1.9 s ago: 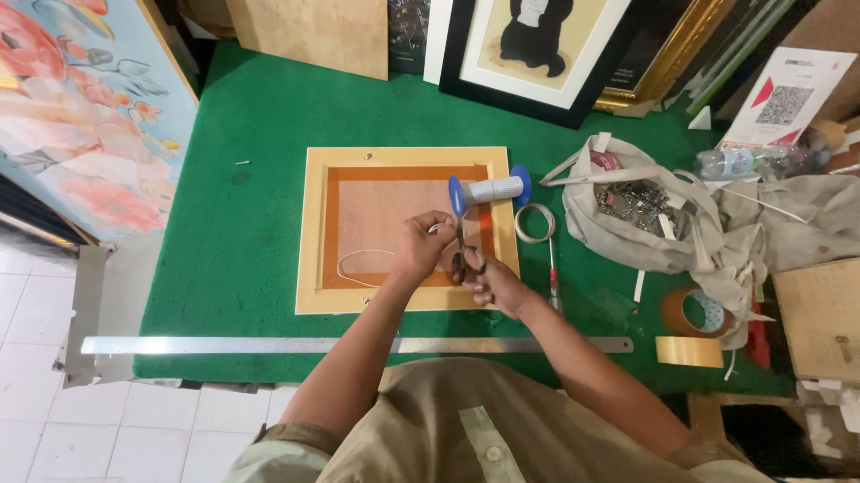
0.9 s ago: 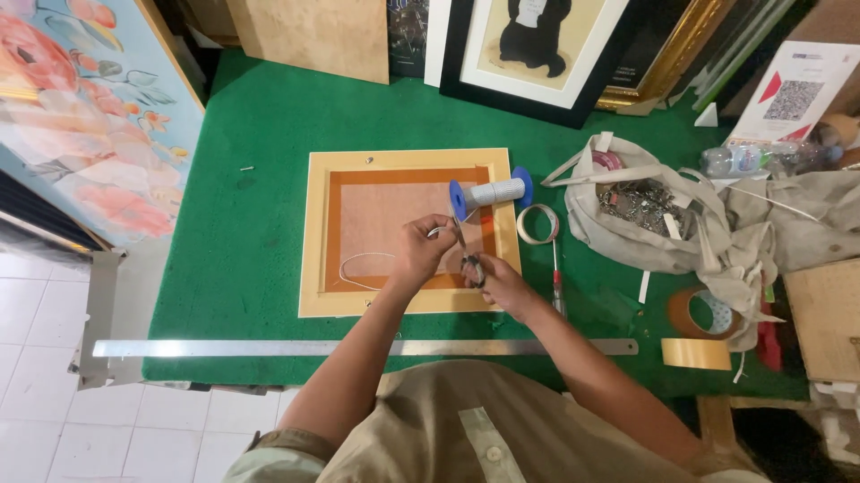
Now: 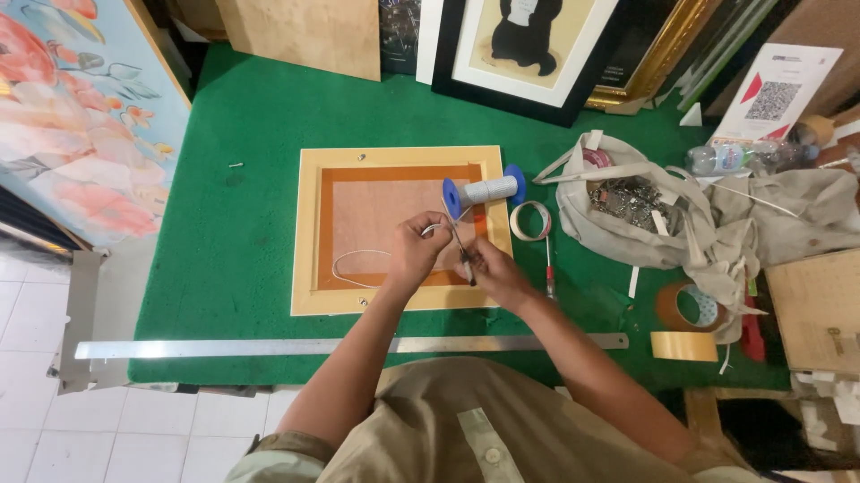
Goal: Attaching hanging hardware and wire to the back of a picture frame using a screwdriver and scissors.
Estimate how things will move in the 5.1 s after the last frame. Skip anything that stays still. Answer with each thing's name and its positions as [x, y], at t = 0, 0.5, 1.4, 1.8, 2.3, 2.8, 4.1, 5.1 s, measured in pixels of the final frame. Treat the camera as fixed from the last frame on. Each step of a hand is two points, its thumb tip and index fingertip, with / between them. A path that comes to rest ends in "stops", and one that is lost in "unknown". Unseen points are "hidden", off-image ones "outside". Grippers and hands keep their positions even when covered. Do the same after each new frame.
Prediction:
black-handled scissors: [464, 252] [450, 242] [464, 237] [481, 231] [580, 263] [579, 279] stops
length of white hanging cord: [361, 266] [359, 270] [363, 271] [369, 268] [377, 266] [413, 262] [370, 264] [378, 268]
left hand: [451, 227]/[453, 224] [439, 217]/[439, 211] [454, 216]/[447, 216] [455, 224]/[450, 224] [469, 236]/[470, 231] [507, 244]/[502, 236] [332, 266]/[341, 244] [363, 306]/[359, 300]
right hand: [464, 264]/[459, 261] [445, 256]/[448, 258] [466, 242]/[462, 258] [478, 241]/[475, 255] [581, 286]/[599, 274] [558, 274]/[552, 266] [408, 223]/[420, 218] [369, 299]/[372, 282]

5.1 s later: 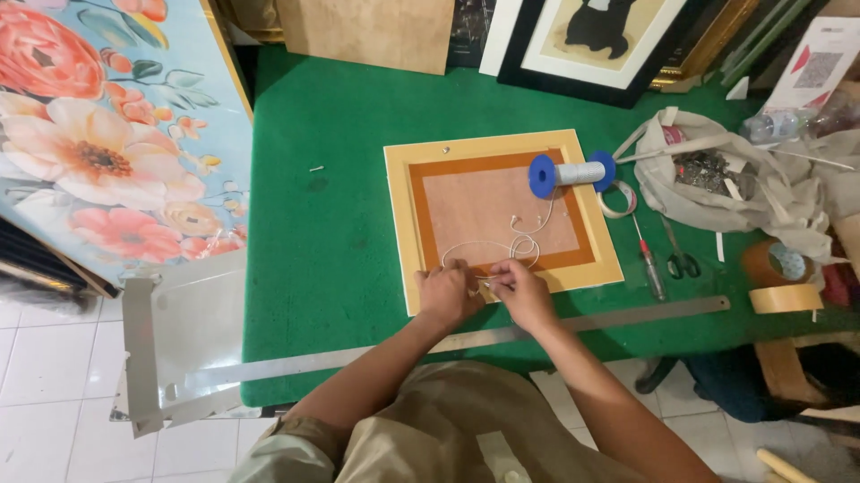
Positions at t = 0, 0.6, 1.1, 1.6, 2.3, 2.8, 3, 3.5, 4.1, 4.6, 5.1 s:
length of white hanging cord: [492, 256] [492, 257] [492, 256] [491, 258] [490, 258] [489, 270] [490, 266] [487, 250] [474, 243] [477, 225] [422, 185]
left hand: [479, 297]/[472, 292] [476, 296]/[473, 294] [476, 299]/[472, 287] [475, 298]/[473, 288] [469, 264]/[468, 265] [447, 221]/[448, 216] [457, 210]/[440, 191] [463, 201]/[447, 179] [467, 215]/[450, 189] [460, 168]/[484, 170] [410, 127]/[422, 130]
right hand: [491, 288]/[490, 271] [493, 298]/[490, 278] [489, 293]/[487, 272] [481, 298]/[485, 278] [495, 300]/[491, 282] [516, 215]/[512, 205] [523, 203]/[507, 192] [505, 182]/[501, 166] [479, 218]/[479, 182] [495, 156]/[483, 153] [551, 128]/[558, 121]

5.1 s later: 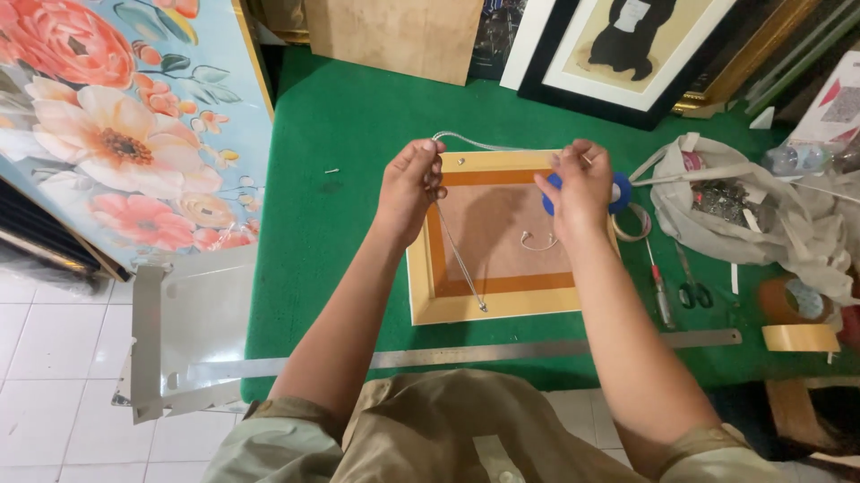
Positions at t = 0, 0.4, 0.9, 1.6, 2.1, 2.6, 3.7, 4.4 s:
length of white hanging cord: [438, 201] [454, 228] [447, 232] [442, 231] [425, 228] stops
left hand: [430, 144]/[442, 148] [480, 184]/[480, 190] [468, 165]/[471, 175] [452, 183]/[451, 190] [459, 162]/[458, 170] [468, 166]/[460, 171] [462, 160]/[459, 158] [463, 169]/[463, 159]
right hand: [571, 153]/[577, 147] [491, 149]/[482, 152] [463, 145]/[467, 147] [496, 117]/[503, 115] [485, 143]/[482, 137] [479, 149]/[475, 144] [472, 153]/[471, 148] [469, 157]/[467, 152]

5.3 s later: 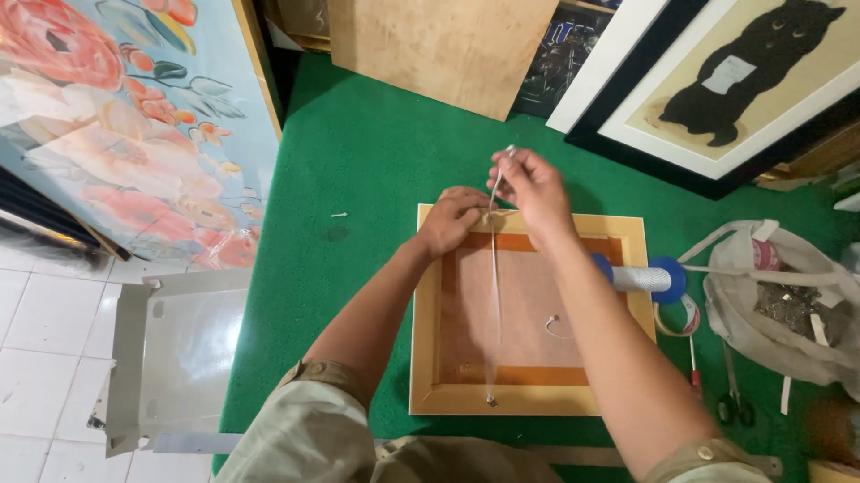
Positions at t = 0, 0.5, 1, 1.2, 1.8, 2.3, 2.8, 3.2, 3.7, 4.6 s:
length of white hanging cord: [494, 282] [490, 298] stops
left hand: [479, 209]/[492, 208] [483, 229]/[471, 233] [480, 241]/[464, 239] [484, 238]/[461, 240] [485, 228]/[484, 225] [481, 226]/[475, 221] [475, 230]/[477, 217] [471, 232]/[474, 225] [481, 217]/[471, 225] [485, 219]/[483, 218]
right hand: [505, 158]/[495, 157] [507, 218]/[506, 211] [498, 222]/[499, 218] [500, 224]/[503, 221] [505, 222]/[501, 215] [496, 220]/[496, 213] [492, 225]/[485, 221] [496, 233]/[492, 210] [482, 234]/[489, 225] [496, 218]/[494, 213]

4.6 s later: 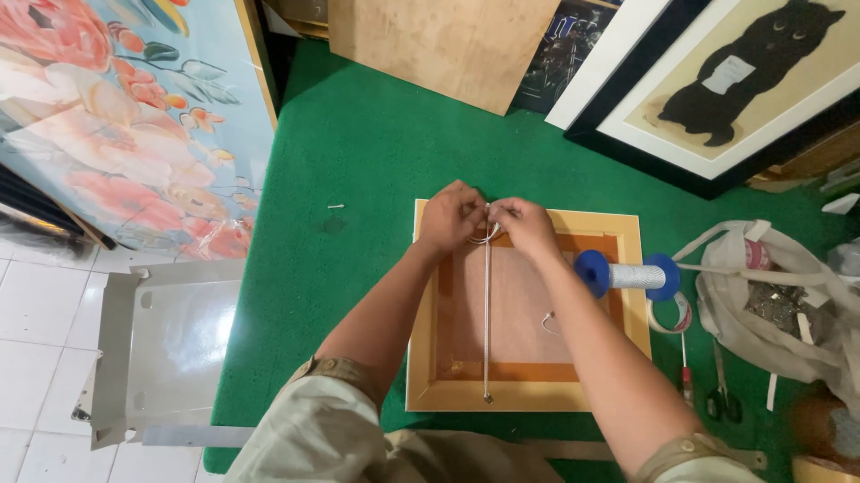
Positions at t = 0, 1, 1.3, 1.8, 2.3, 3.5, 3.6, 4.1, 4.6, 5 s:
left hand: [483, 213]/[481, 212] [464, 236]/[464, 203] [469, 255]/[466, 225] [466, 208]/[470, 213] [481, 213]/[481, 210] [476, 216]/[473, 216] [474, 211]/[472, 212] [482, 258]/[474, 248] [476, 236]/[482, 240] [479, 243]/[478, 244]
right hand: [494, 212]/[492, 207] [491, 190]/[500, 159] [494, 194]/[503, 162] [511, 222]/[510, 212] [492, 219]/[488, 209] [489, 220]/[489, 201] [486, 222]/[481, 200] [495, 221]/[492, 212] [475, 266]/[474, 258] [509, 245]/[506, 245]

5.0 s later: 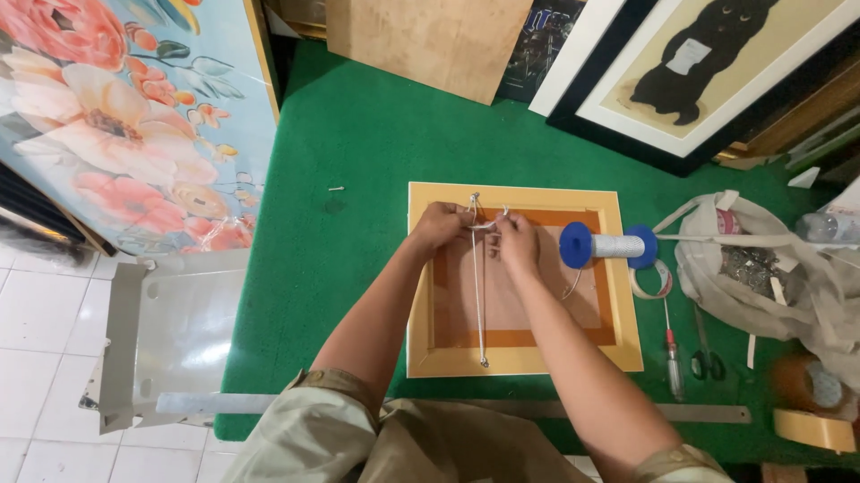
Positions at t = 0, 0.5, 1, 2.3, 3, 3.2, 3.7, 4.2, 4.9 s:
left hand: [470, 216]/[470, 219] [477, 228]/[465, 214] [466, 223]/[458, 205] [479, 166]/[480, 165] [467, 275]/[474, 267] [457, 271]/[470, 265] [471, 268]/[469, 262] [481, 275]/[478, 275] [660, 376]/[662, 348]
right hand: [498, 217]/[495, 218] [480, 219]/[485, 209] [477, 223]/[486, 213] [479, 225]/[490, 208] [465, 245]/[467, 251] [479, 252]/[478, 256] [478, 287]/[483, 285] [589, 340]/[585, 335] [724, 379]/[734, 375]

